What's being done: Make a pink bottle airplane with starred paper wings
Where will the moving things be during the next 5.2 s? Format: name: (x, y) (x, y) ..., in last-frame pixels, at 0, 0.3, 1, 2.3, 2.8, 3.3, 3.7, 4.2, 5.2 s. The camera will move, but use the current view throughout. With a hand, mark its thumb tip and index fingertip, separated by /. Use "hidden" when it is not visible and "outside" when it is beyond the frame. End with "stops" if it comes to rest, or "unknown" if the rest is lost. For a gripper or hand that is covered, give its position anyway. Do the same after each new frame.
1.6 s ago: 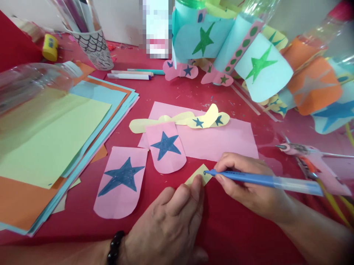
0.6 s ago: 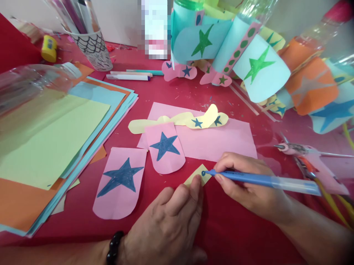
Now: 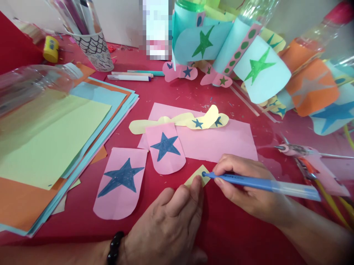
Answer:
left hand: (209, 246)/(202, 192) (208, 248)/(203, 193) (208, 250)/(203, 194) (206, 253)/(202, 194) stops

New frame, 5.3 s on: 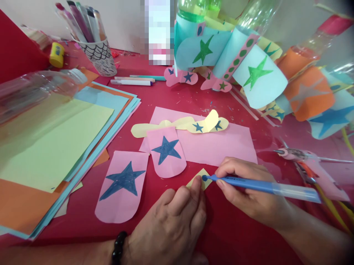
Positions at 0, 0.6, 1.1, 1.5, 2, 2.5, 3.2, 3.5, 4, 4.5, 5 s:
blue marker pen: (264, 187) (261, 187) (263, 188) (277, 188) (263, 193) (259, 192) stops
left hand: (207, 256)/(203, 197) (208, 254)/(202, 195) (208, 258)/(204, 196) (210, 256)/(202, 203) (215, 253)/(201, 206) (211, 253)/(200, 202) (211, 253)/(201, 204) (211, 256)/(202, 204) (210, 252)/(200, 204) stops

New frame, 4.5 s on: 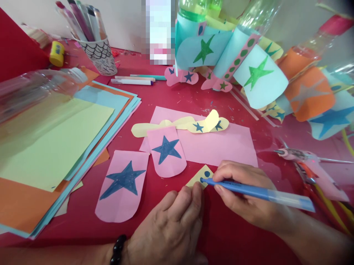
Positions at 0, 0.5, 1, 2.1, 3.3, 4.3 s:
left hand: (211, 252)/(201, 204) (211, 250)/(201, 202) (213, 252)/(200, 205) (211, 250)/(200, 202) (209, 251)/(203, 198) (208, 251)/(204, 195)

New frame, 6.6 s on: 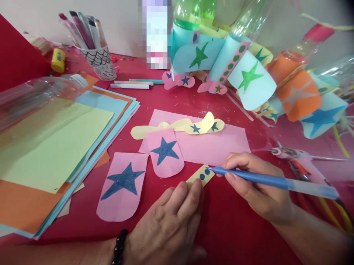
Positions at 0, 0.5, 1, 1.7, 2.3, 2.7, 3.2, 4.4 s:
blue marker pen: (273, 181) (257, 190) (250, 190) stops
left hand: (204, 247)/(200, 200) (207, 245)/(198, 204) stops
right hand: (228, 176)/(226, 173) (220, 184)/(219, 187) (214, 183)/(214, 187) (214, 182)/(214, 187) (214, 184)/(214, 188) (215, 183)/(216, 188) (213, 182)/(213, 186) (214, 183)/(213, 186)

